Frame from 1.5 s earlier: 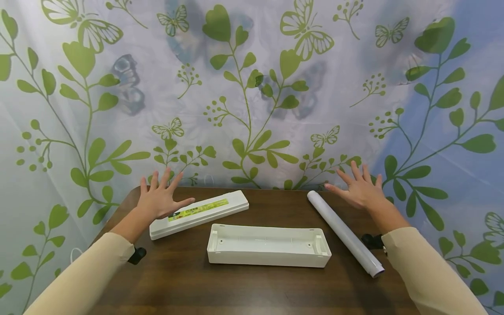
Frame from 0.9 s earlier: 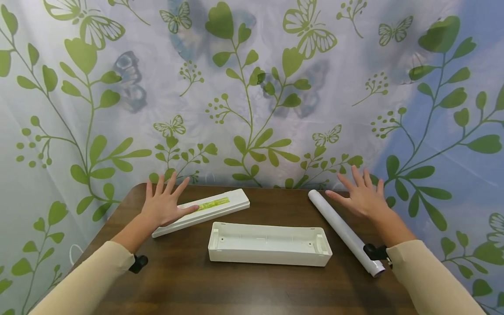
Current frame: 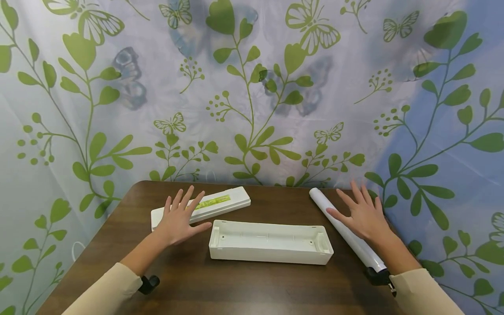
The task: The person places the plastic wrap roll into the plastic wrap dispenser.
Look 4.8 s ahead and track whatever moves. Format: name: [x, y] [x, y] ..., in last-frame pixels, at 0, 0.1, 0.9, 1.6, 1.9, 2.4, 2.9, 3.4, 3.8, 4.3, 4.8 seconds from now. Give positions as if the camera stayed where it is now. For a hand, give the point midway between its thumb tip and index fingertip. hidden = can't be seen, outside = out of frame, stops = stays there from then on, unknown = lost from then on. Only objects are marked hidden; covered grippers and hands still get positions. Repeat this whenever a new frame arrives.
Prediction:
left hand: [210, 208] [211, 210] [217, 216] [223, 228] [223, 230] [222, 233] [222, 234] [222, 233] [220, 230] [219, 227] [221, 232]
right hand: [338, 200] [340, 203] [347, 217] [352, 226] [354, 230] [356, 230] [355, 231] [352, 233] stops

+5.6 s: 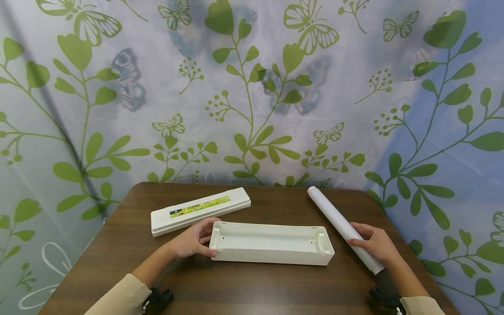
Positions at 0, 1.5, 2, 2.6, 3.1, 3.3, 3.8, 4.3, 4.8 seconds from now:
white plastic wrap roll: [344, 228] [328, 217] [324, 217] [319, 216] [309, 217] [305, 218] [298, 219] [289, 220] [282, 221]
left hand: [222, 237] [218, 227] stops
right hand: [353, 234] [338, 222] [336, 223] [332, 223] [323, 226] [320, 225] [313, 226] [307, 227] [301, 227]

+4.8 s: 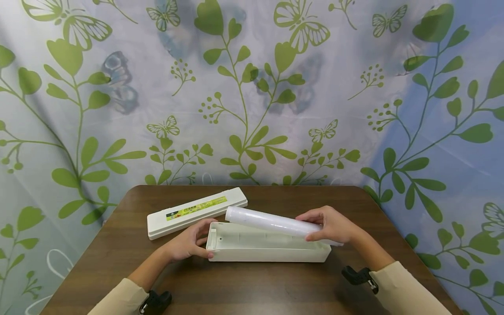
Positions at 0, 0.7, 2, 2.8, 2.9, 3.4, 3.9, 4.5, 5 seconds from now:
white plastic wrap roll: [285, 226] [278, 227] [269, 233] [268, 237] stops
right hand: [305, 230] [298, 230] [289, 235] [287, 239] [287, 239] [287, 239] [288, 240] [288, 240] [293, 236]

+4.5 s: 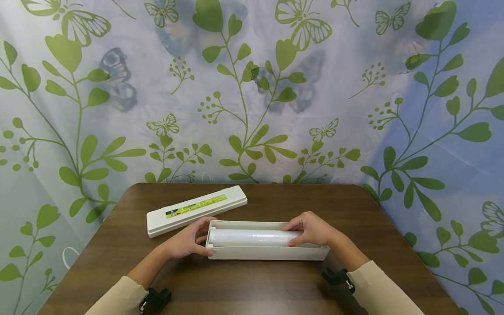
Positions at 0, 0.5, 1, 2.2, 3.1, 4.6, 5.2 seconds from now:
right hand: [288, 240] [293, 235] [305, 228] [324, 228] [322, 236] stops

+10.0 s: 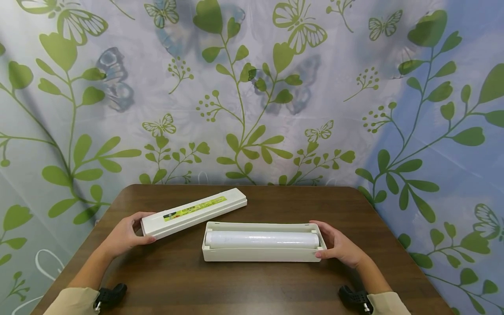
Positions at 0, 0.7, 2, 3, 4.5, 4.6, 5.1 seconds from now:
white dispenser lid with green label: [194, 213] [199, 209] [223, 204] [239, 209] [249, 211] [250, 211] [254, 214]
left hand: [158, 227] [161, 223] [180, 215] [192, 216] [200, 215] [201, 215] [205, 217]
right hand: [317, 238] [317, 239] [317, 228] [296, 204] [300, 207] [301, 208] [305, 213]

